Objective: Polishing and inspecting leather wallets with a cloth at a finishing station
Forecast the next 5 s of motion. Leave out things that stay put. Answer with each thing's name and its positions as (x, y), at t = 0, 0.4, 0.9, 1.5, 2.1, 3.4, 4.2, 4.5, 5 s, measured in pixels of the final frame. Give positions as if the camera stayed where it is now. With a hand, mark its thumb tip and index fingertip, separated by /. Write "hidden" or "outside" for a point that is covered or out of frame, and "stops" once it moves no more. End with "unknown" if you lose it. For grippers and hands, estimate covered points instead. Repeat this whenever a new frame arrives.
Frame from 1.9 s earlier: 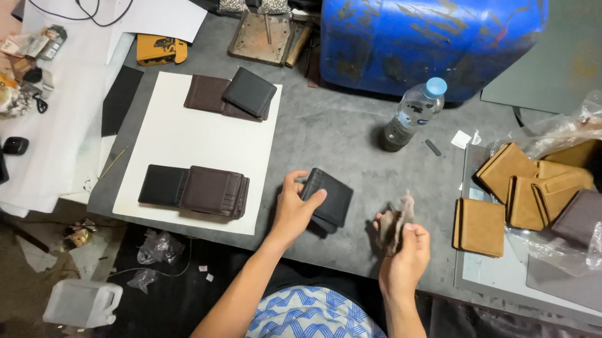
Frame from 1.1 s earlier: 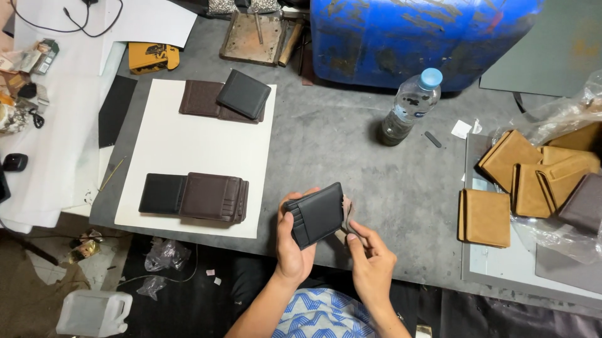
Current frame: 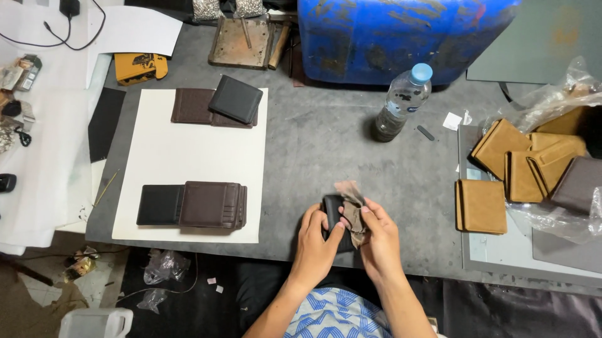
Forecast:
black leather bifold wallet: (337, 222) (348, 214) (350, 221) (331, 222) (317, 216) (323, 209) (277, 191) (300, 199) (302, 208)
small brownish polishing cloth: (352, 207) (384, 204) (384, 211) (345, 200) (333, 181) (327, 243) (393, 224) (358, 203) (329, 228)
black leather card holder: hidden hidden (353, 244) hidden hidden (302, 194) (414, 196) (422, 187) (422, 187)
left hand: (338, 225)/(325, 231) (334, 216)/(331, 216) (334, 213)/(338, 204) (303, 208)/(345, 186) (276, 215)/(320, 186) (294, 235)/(325, 193) (220, 186)/(248, 161) (247, 192)/(278, 166) (257, 198)/(293, 177)
right hand: (363, 209)/(360, 199) (395, 221)/(396, 217) (405, 227)/(399, 218) (328, 246)/(352, 192) (320, 242)/(333, 185) (338, 226)/(326, 227) (414, 225)/(420, 220) (377, 224)/(373, 212) (316, 263)/(313, 220)

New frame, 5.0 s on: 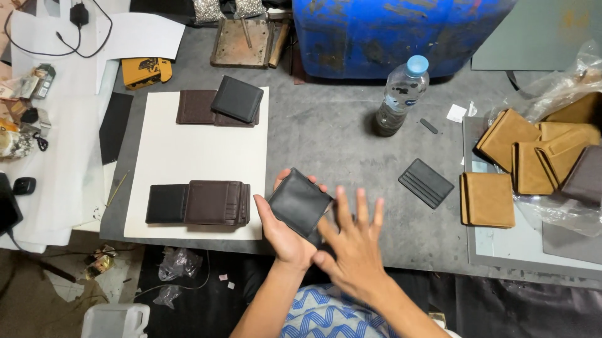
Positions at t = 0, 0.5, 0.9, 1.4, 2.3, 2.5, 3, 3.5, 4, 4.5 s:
black leather bifold wallet: (301, 204) (295, 196) (294, 200) (325, 216) (321, 202) (320, 189) (310, 191) (336, 186) (321, 199) (321, 191)
small brownish polishing cloth: (328, 223) (322, 214) (332, 190) (342, 188) (341, 166) (292, 204) (321, 200) (318, 183) (350, 197) (353, 210)
left hand: (256, 195)/(291, 174) (249, 188)/(279, 166) (248, 194)/(277, 165) (301, 189)/(335, 182) (302, 197)/(340, 187) (280, 181)/(312, 157) (288, 192)/(312, 165) (303, 187)/(340, 177) (302, 198)/(322, 179) (312, 197)/(329, 198)
right hand: (314, 257)/(313, 216) (325, 241)/(322, 204) (338, 211)/(344, 180) (346, 191)/(342, 191) (315, 233)/(339, 178) (295, 287)/(296, 217) (310, 259)/(332, 196) (308, 244)/(323, 184) (357, 211)/(368, 195) (360, 225)/(358, 213)

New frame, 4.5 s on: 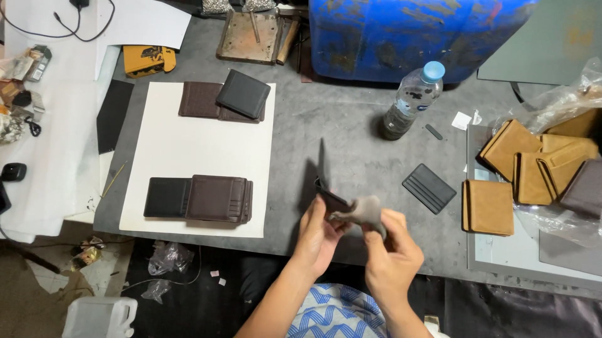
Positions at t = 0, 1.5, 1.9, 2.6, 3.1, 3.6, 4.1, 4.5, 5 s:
black leather bifold wallet: (329, 192) (335, 214) (336, 215) (332, 198) (314, 193) (302, 188) (348, 202) (358, 220) (334, 216)
small brownish polishing cloth: (363, 213) (367, 216) (344, 230) (323, 205) (326, 206) (317, 247) (329, 207) (343, 211) (394, 201)
left hand: (320, 198)/(336, 199) (298, 199)/(358, 206) (309, 201)/(359, 203) (300, 194)/(358, 189) (278, 191)/(334, 179) (272, 194)/(323, 176) (307, 193)/(354, 200) (325, 202)/(365, 204) (309, 193)/(358, 217)
right hand: (370, 228)/(368, 216) (391, 232)/(375, 213) (356, 252)/(345, 225) (313, 253)/(335, 201) (319, 261)/(333, 208) (338, 265)/(327, 248) (336, 222)/(329, 213) (354, 230)/(337, 216) (414, 208)/(400, 198)

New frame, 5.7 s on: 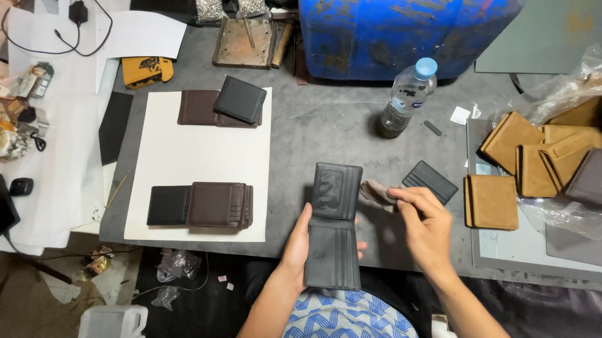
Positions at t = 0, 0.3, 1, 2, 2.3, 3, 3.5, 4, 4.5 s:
black leather bifold wallet: (334, 224) (349, 250) (341, 252) (330, 256) (327, 250) (333, 255) (344, 255) (346, 275) (345, 261)
small brownish polishing cloth: (377, 193) (378, 197) (378, 203) (319, 218) (308, 216) (319, 233) (333, 237) (329, 236) (340, 195)
left hand: (310, 203)/(358, 221) (320, 218)/(343, 219) (317, 210)/(359, 216) (302, 201)/(334, 187) (298, 199)/(328, 179) (304, 200)/(330, 185) (314, 205)/(339, 188) (308, 210)/(353, 198) (315, 208)/(356, 209)
right hand: (403, 201)/(389, 193) (369, 201)/(361, 213) (386, 205)/(384, 187) (318, 288)/(306, 236) (316, 290)/(306, 234) (329, 278)/(327, 226) (350, 265)/(341, 227) (329, 261)/(321, 221) (339, 252)/(337, 209)

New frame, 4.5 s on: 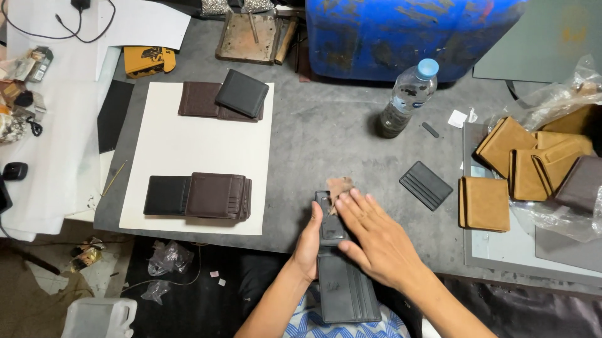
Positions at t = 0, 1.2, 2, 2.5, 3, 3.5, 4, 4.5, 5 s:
black leather bifold wallet: (342, 255) (336, 247) (311, 226) (340, 231) (341, 211) (328, 210) (326, 207) stops
small brownish polishing cloth: (340, 189) (370, 179) hidden hidden (355, 277) (363, 239) (371, 208) (336, 193) (333, 212)
left hand: (314, 202)/(355, 205) (328, 194)/(352, 200) (271, 194)/(286, 173) (319, 214)/(337, 209) (332, 217)/(329, 201) (341, 218)/(328, 190) (336, 219)/(324, 198) (322, 200)/(321, 194) (322, 203)/(322, 192)
right hand: (338, 245)/(337, 202) (375, 188)/(375, 179) (346, 243)/(332, 244) (363, 233)/(353, 229) (362, 233)/(352, 236) (343, 244)/(335, 240) (374, 210)/(384, 192) (338, 216)/(333, 191) (340, 220)/(335, 191)

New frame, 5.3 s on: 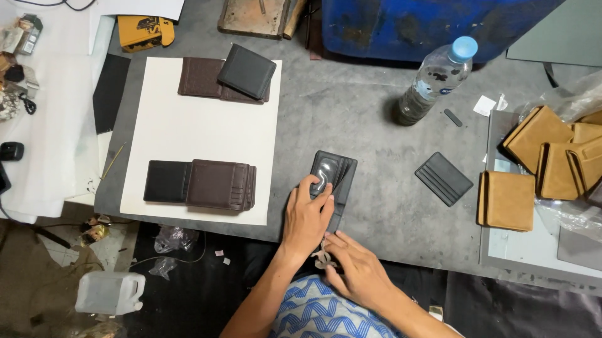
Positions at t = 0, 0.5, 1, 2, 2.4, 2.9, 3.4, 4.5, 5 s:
black leather bifold wallet: (333, 199) (333, 201) (332, 200) (332, 202) (328, 208) (330, 225) (353, 239) (333, 212) (333, 214)
small brownish polishing cloth: (325, 256) (337, 264) (331, 246) (328, 273) (356, 236) (356, 239) (386, 232) (330, 222) (465, 188)
left hand: (330, 198)/(330, 186) (328, 199)/(331, 187) (330, 198)/(332, 186) (331, 202)/(333, 189) (323, 201)/(326, 181) (317, 206)/(325, 199) (317, 251)/(356, 237) (298, 198)/(324, 179) (295, 186)/(344, 172)
right hand: (325, 264)/(326, 247) (341, 267)/(335, 251) (324, 264)/(335, 269) (345, 269)/(321, 266) (363, 235)/(344, 224) (354, 232)/(338, 234) (396, 219)/(369, 220) (319, 270)/(309, 237) (441, 193)/(471, 179)

